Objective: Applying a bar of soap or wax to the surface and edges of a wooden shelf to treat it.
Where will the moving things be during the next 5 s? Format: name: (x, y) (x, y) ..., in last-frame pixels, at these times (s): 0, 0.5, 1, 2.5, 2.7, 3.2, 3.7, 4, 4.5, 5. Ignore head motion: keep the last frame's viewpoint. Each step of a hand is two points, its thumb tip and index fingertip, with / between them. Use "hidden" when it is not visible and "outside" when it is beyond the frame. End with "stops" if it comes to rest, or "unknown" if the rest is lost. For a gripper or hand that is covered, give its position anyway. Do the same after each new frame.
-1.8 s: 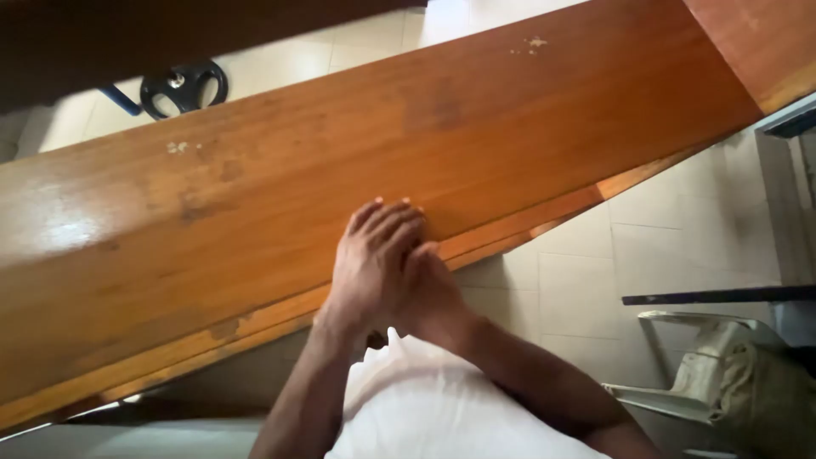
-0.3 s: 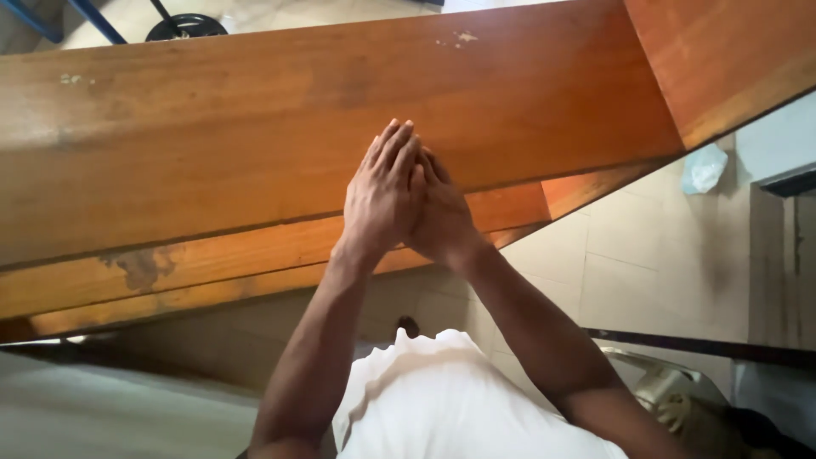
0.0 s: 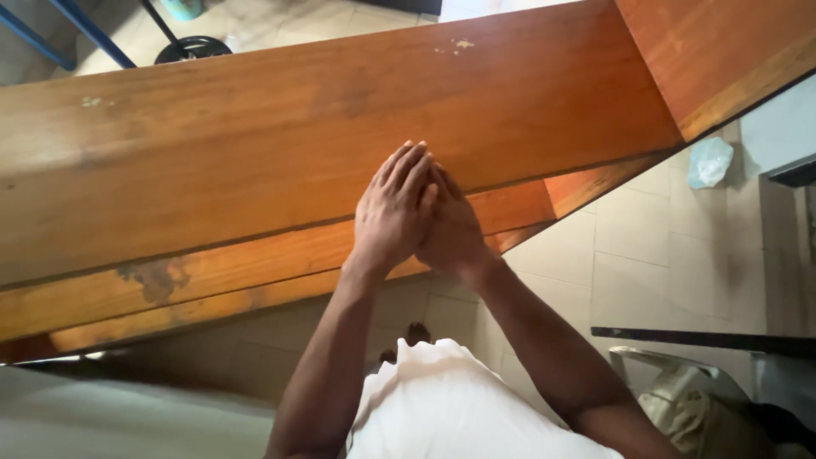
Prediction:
small cream-colored bar of soap or wax: hidden hidden (470, 159) (524, 97) (519, 113) (520, 116) (521, 120) (522, 123) (526, 124) (530, 131)
left hand: (433, 186)/(426, 154) (454, 194)/(418, 142) (466, 183)/(462, 153) (510, 158)/(508, 112) (513, 160)/(508, 113) (515, 156)/(511, 115) (517, 158)/(509, 116) (514, 159)/(508, 118) (513, 156)/(506, 115) (501, 154)/(504, 114)
right hand: (410, 217)/(408, 171) (421, 224)/(426, 162) (475, 202)/(476, 154) (519, 138)/(525, 91) (524, 156)/(522, 108) (533, 156)/(526, 123) (534, 146)/(524, 122) (532, 144)/(523, 116) (540, 151)/(527, 117) (551, 152)/(533, 117)

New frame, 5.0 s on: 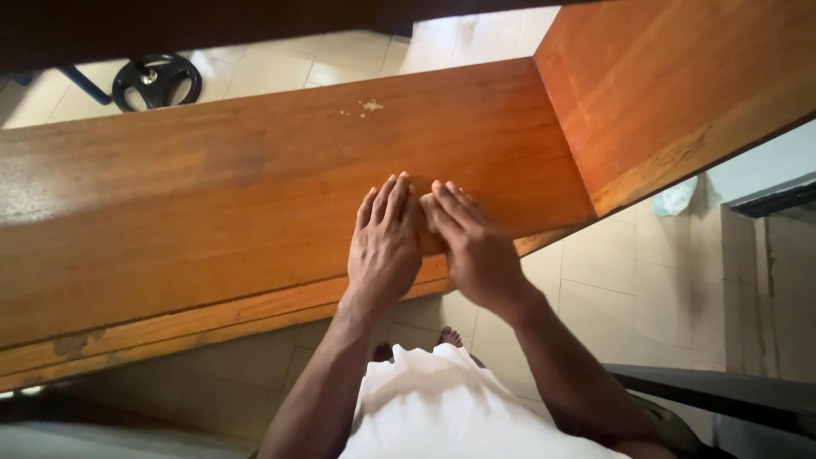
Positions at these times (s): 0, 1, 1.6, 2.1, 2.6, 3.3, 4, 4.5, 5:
small cream-colored bar of soap or wax: (430, 208) (436, 194) (438, 180) (446, 176) (455, 164) (458, 171) (469, 184) (495, 176) (520, 180)
left hand: (407, 226)/(409, 185) (407, 228)/(410, 184) (408, 225)/(409, 185) (408, 224)/(409, 184) (411, 213)/(410, 190) (400, 191)/(377, 162) (405, 194)/(383, 161) stops
right hand: (452, 231)/(432, 194) (432, 225)/(437, 183) (431, 212)/(438, 168) (434, 211)/(447, 164) (437, 212)/(461, 149) (439, 220)/(462, 157) (449, 233)/(475, 173) (474, 216)/(500, 161) (493, 220)/(525, 165)

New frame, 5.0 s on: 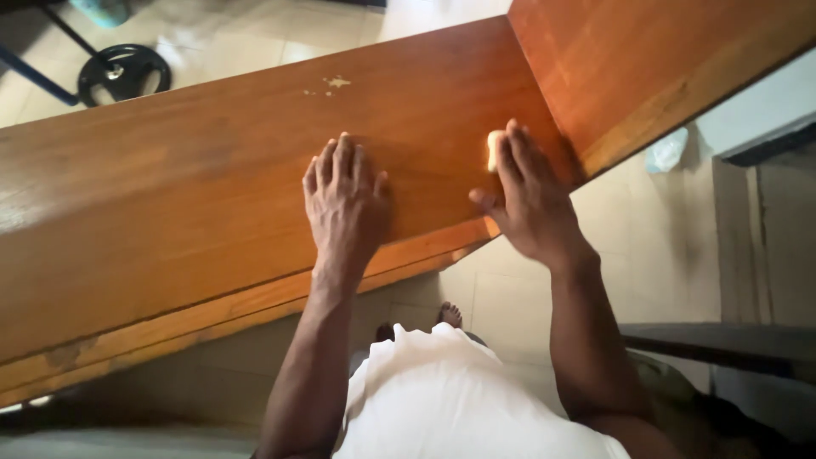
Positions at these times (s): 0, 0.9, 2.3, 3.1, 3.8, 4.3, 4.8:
small cream-colored bar of soap or wax: (497, 149) (484, 193) (463, 284) (458, 263) (473, 238) (465, 227) (471, 222)
left hand: (383, 176)/(355, 145) (402, 188)/(388, 156) (463, 292)/(457, 283) (457, 263)/(444, 256) (468, 248)/(464, 235) (457, 250)/(458, 234) (454, 251)/(453, 225)
right hand: (473, 194)/(502, 133) (471, 220)/(483, 178) (488, 319)/(474, 283) (486, 290)/(468, 261) (481, 266)/(469, 240) (465, 262)/(465, 230) (462, 264)/(463, 232)

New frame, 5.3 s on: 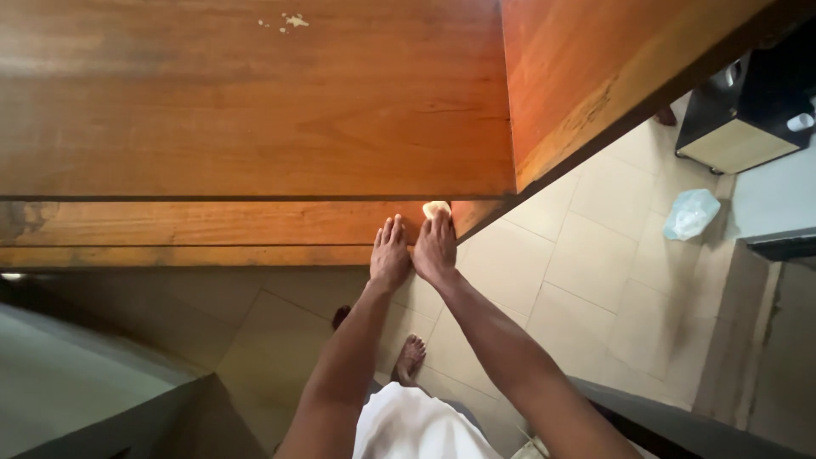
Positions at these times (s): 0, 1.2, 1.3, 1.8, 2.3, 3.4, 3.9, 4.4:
small cream-colored bar of soap or wax: (436, 210) (386, 223) (412, 208) (404, 201) (352, 209) hidden (297, 233) (303, 229)
left hand: (407, 250)/(401, 223) (380, 257)/(377, 229) (378, 256)/(377, 232) (356, 251)/(359, 231) (346, 252)/(353, 233) (303, 257)/(313, 233) (294, 265)/(302, 241) (274, 262)/(275, 232)
right hand: (419, 245)/(432, 217) (396, 253)/(384, 225) (403, 240)/(397, 215) (385, 227)/(392, 199) (347, 240)/(354, 210) (344, 206)/(355, 200) (302, 240)/(295, 232) (306, 233)/(307, 230)

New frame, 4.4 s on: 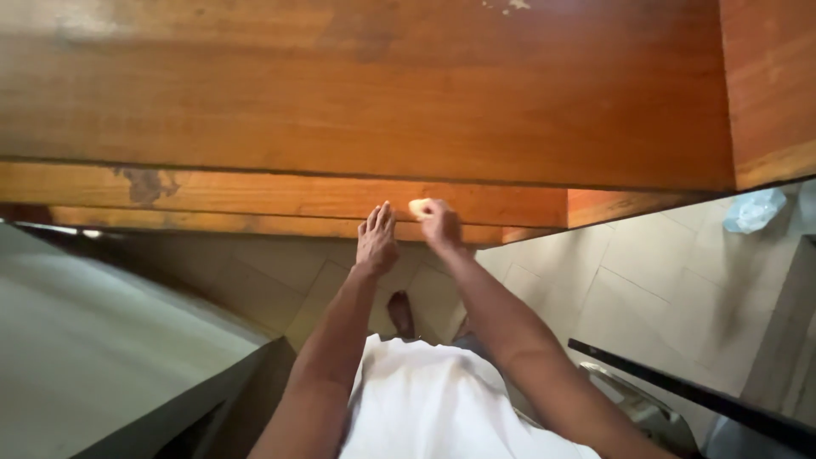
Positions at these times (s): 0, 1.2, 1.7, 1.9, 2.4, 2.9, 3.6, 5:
small cream-colored bar of soap or wax: (420, 208) (381, 205) (417, 168) (357, 204) (395, 183) hidden hidden (534, 213)
left hand: (390, 238)/(392, 209) (348, 250)/(337, 223) (341, 261)/(330, 243) (343, 258)/(326, 230) (371, 217)/(375, 189) (417, 208)/(423, 188) (460, 228)/(459, 221) (522, 245)/(531, 220)
right hand: (423, 211)/(424, 209) (380, 209)/(384, 206) (415, 165)/(419, 164) (360, 206)/(359, 203) (404, 185)/(395, 177) (430, 194)/(429, 194) (463, 226)/(462, 223) (538, 249)/(539, 216)

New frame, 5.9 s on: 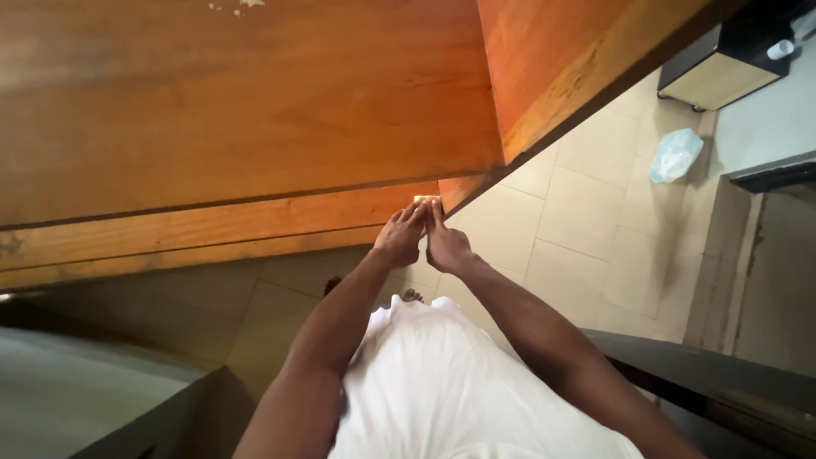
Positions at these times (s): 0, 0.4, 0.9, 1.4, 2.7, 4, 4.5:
small cream-colored bar of soap or wax: (427, 203) (424, 196) (420, 193) (404, 192) (382, 195) (387, 204) (351, 208)
left hand: (412, 243)/(428, 210) (415, 235)/(424, 205) (412, 232)/(420, 202) (405, 224)/(407, 192) (381, 238)/(383, 204) (359, 238)/(362, 221) (323, 255)/(328, 222)
right hand: (433, 246)/(430, 203) (428, 235)/(429, 193) (419, 234)/(424, 194) (409, 229)/(406, 188) (408, 225)/(390, 199) (390, 225)/(392, 201) (351, 244)/(345, 208)

